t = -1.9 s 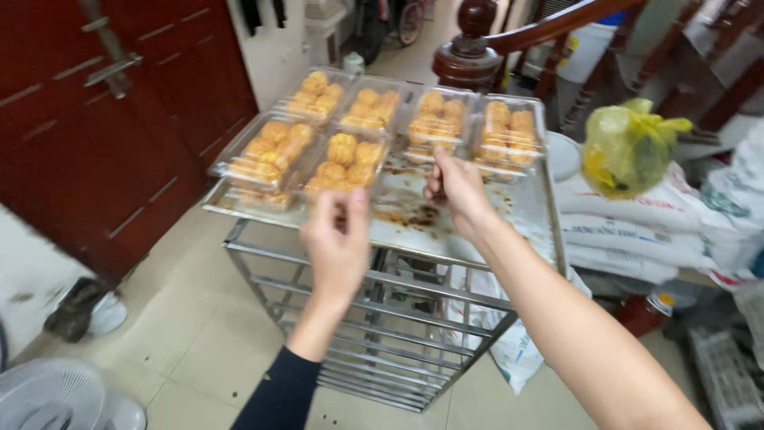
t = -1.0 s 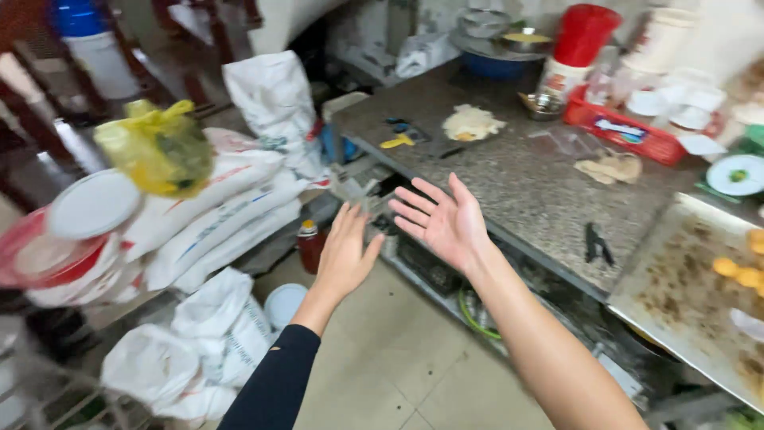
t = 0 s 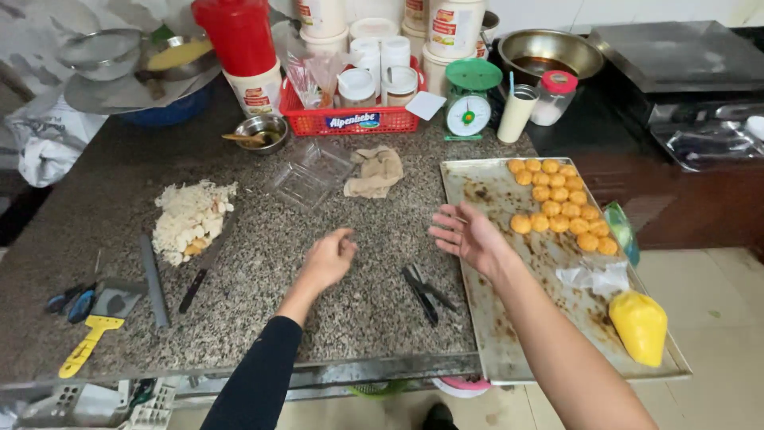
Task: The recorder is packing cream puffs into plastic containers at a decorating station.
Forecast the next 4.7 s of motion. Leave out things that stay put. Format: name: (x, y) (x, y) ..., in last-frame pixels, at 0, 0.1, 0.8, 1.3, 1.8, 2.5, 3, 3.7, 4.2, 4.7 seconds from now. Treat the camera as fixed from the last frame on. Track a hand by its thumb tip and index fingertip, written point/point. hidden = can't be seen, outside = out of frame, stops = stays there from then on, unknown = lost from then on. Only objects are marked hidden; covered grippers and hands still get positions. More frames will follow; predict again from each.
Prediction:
clear plastic clamshell container: (310, 177) (310, 177) (310, 177) (337, 162) (320, 172) (328, 177) (336, 180) (333, 179) (327, 183) (335, 188)
clear plastic clamshell container: (310, 177) (310, 177) (310, 177) (338, 163) (319, 173) (328, 181) (337, 185) (335, 185) (327, 189) (334, 195)
left hand: (352, 244)/(350, 231) (346, 233)/(341, 222) (319, 201)/(313, 189) (352, 170)/(347, 171) (346, 159)/(349, 154) (342, 153)/(350, 153) (350, 154)/(358, 151) (344, 141)/(351, 146) stops
right hand: (462, 203)/(441, 208) (449, 189)/(432, 193) (397, 165)/(385, 172) (353, 154)/(349, 160) (344, 142)/(347, 133) (350, 142)/(346, 138) (356, 140)/(353, 133) (351, 146)/(346, 136) (345, 151)/(341, 143) (348, 141)/(339, 141)

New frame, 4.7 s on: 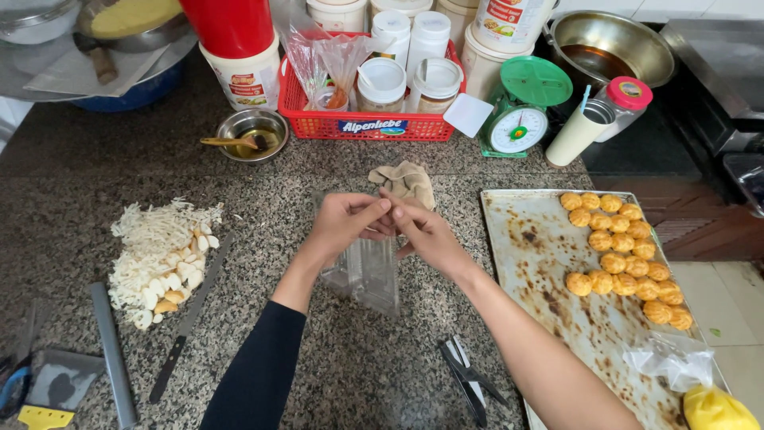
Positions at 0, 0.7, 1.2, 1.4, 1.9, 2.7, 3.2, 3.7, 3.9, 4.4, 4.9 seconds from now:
clear plastic clamshell container: (368, 263) (362, 249) (368, 267) (377, 276) (436, 275) (459, 288) (452, 282) (441, 276) (444, 281) (442, 288) (442, 288)
clear plastic clamshell container: (361, 259) (354, 244) (358, 252) (366, 259) (342, 262) (346, 239) stops
golden cream puff: (579, 284) (579, 284) (579, 284) (579, 284) (579, 284) (579, 284) (579, 284) (578, 281) (575, 278) (448, 251) (428, 263)
left hand: (384, 205)/(393, 210) (391, 219)/(391, 214) (394, 230)/(395, 224) (401, 244)/(400, 238) (295, 217)/(301, 219) (388, 301)/(379, 278) (463, 279)/(462, 262) (501, 259)/(498, 252) (493, 245)/(492, 238) (426, 223)/(424, 215) (418, 240)/(420, 227)
right hand: (397, 211)/(379, 201) (392, 220)/(389, 198) (398, 235)/(394, 224) (407, 240)/(418, 237) (479, 231)/(481, 230) (507, 328)/(506, 344) (556, 312)/(555, 310) (580, 292)/(589, 264) (575, 285)/(580, 265) (443, 254)/(451, 236) (435, 268)/(431, 243)

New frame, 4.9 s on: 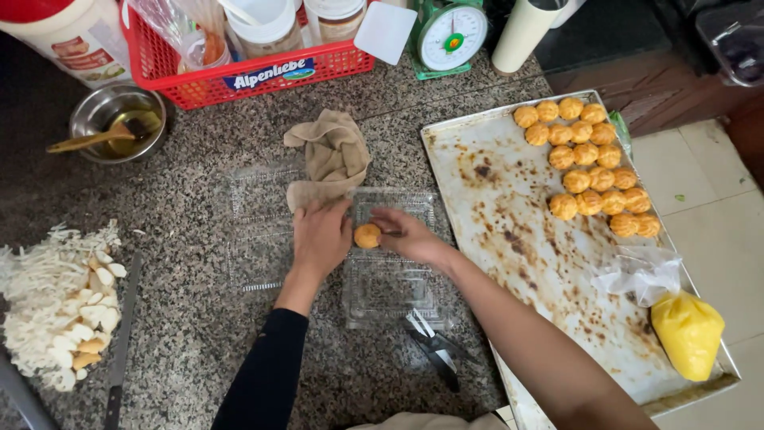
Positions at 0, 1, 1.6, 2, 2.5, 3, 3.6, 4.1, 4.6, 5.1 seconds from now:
golden cream puff: (589, 202) (593, 201) (610, 187) (423, 215) (400, 234) stops
golden cream puff: (577, 180) (577, 180) (577, 180) (577, 180) (577, 180) (577, 180) (576, 178) (537, 167) (433, 233) (433, 234)
left hand: (349, 220)/(349, 203) (501, 207)/(503, 195) (474, 195)/(473, 183) (383, 219)/(384, 204) (381, 229)/(380, 214) (483, 208)/(481, 196) (518, 199)/(518, 189) (449, 191)/(447, 179) (415, 237)/(408, 220) (415, 239)/(412, 219)
right hand: (379, 241)/(371, 211) (608, 208)/(612, 184) (604, 194)/(622, 171) (429, 225)/(430, 197) (407, 240)/(408, 219) (555, 195)/(554, 187) (574, 183)/(601, 162) (542, 174)/(556, 153) (434, 247)/(435, 219) (437, 242)/(436, 213)

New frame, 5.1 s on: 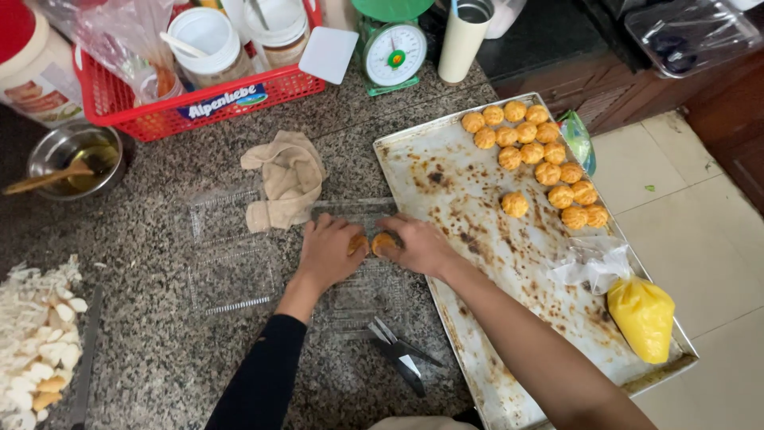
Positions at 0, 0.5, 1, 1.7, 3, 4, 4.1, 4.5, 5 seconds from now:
golden cream puff: (561, 196) (561, 196) (558, 196) (409, 188) (328, 224) stops
golden cream puff: (574, 216) (574, 216) (574, 216) (574, 216) hidden (484, 182) (437, 189) (356, 218) (350, 221)
left hand: (361, 249)/(359, 231) (465, 218)/(460, 204) (471, 206)/(469, 193) (317, 211)/(312, 199) (428, 213)/(425, 200) (363, 209)/(361, 193) (333, 214)/(327, 195) (302, 235)/(294, 214) (308, 229)/(296, 204)
right hand: (380, 251)/(378, 223) (569, 199)/(572, 195) (555, 200)/(574, 176) (407, 184)/(420, 175) (544, 201)/(551, 198) (481, 188)/(499, 172) (434, 195)/(449, 180) (344, 227)/(363, 209) (352, 223)/(364, 204)

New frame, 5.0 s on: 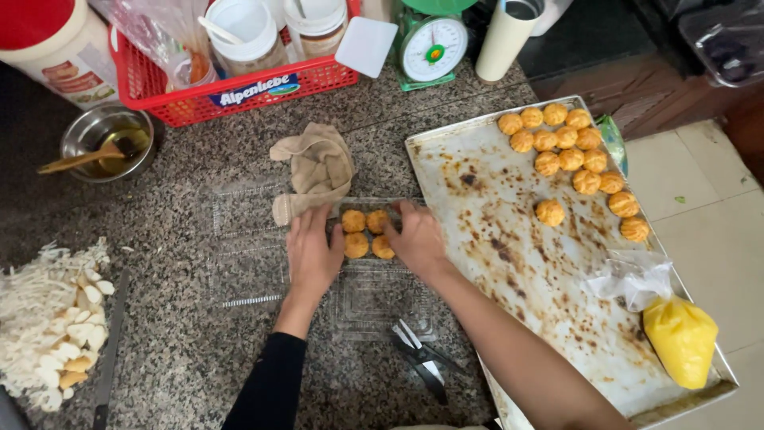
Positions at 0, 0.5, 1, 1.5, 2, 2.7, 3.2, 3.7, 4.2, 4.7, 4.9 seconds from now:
golden cream puff: (548, 164) (548, 164) (555, 163) (526, 188) (500, 186) (404, 203) (410, 215) (401, 229) stops
golden cream puff: (586, 182) (586, 182) (586, 182) (576, 197) (560, 184) (424, 201) (428, 214) (418, 230) stops
left hand: (338, 228)/(327, 202) (491, 193)/(491, 171) (560, 174)/(576, 146) (530, 194)/(539, 172) (519, 194)/(519, 168) (408, 219)/(407, 189) (405, 227)/(410, 184) (388, 232)/(389, 213) (397, 295)/(388, 251) (388, 384)/(391, 360) (387, 422)/(391, 398)
right hand: (382, 224)/(395, 205) (572, 203)/(581, 197) (614, 194)/(624, 168) (578, 201)/(605, 171) (568, 189)/(572, 166) (424, 217)/(419, 190) (431, 225)/(430, 192) (429, 229)/(432, 204) (426, 231)/(392, 236) (455, 318)/(454, 316) (417, 400)/(434, 373)

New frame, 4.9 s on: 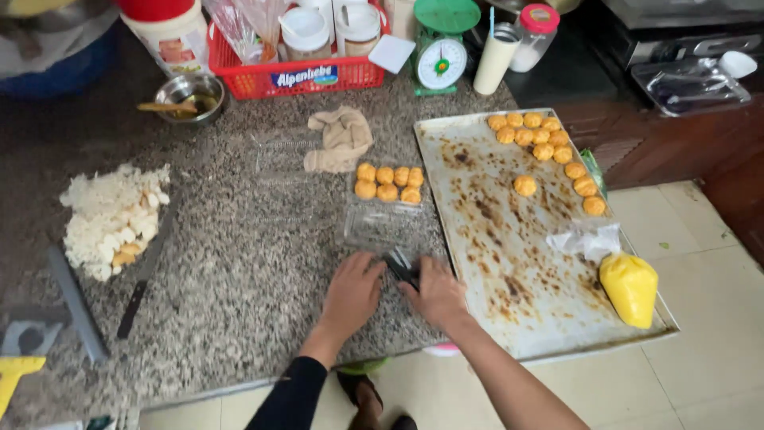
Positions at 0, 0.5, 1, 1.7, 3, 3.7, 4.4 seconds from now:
clear plastic clamshell container: (386, 207) (386, 207) (378, 228) (340, 260) (380, 307) stops
black plier stapler: (403, 269) (435, 296) (486, 272) (456, 260) (440, 352) (420, 363) (410, 354)
left hand: (376, 279)/(381, 263) (371, 284)/(377, 262) (366, 291)/(377, 266) (310, 271)/(286, 249) (370, 332)/(378, 291) (375, 338)/(384, 302) (374, 339)/(383, 303)
right hand: (401, 285)/(417, 267) (432, 296)/(438, 299) (506, 249)/(452, 275) (476, 244)/(437, 258) (455, 339)/(429, 372) (425, 354)/(424, 390) (414, 351)/(420, 386)

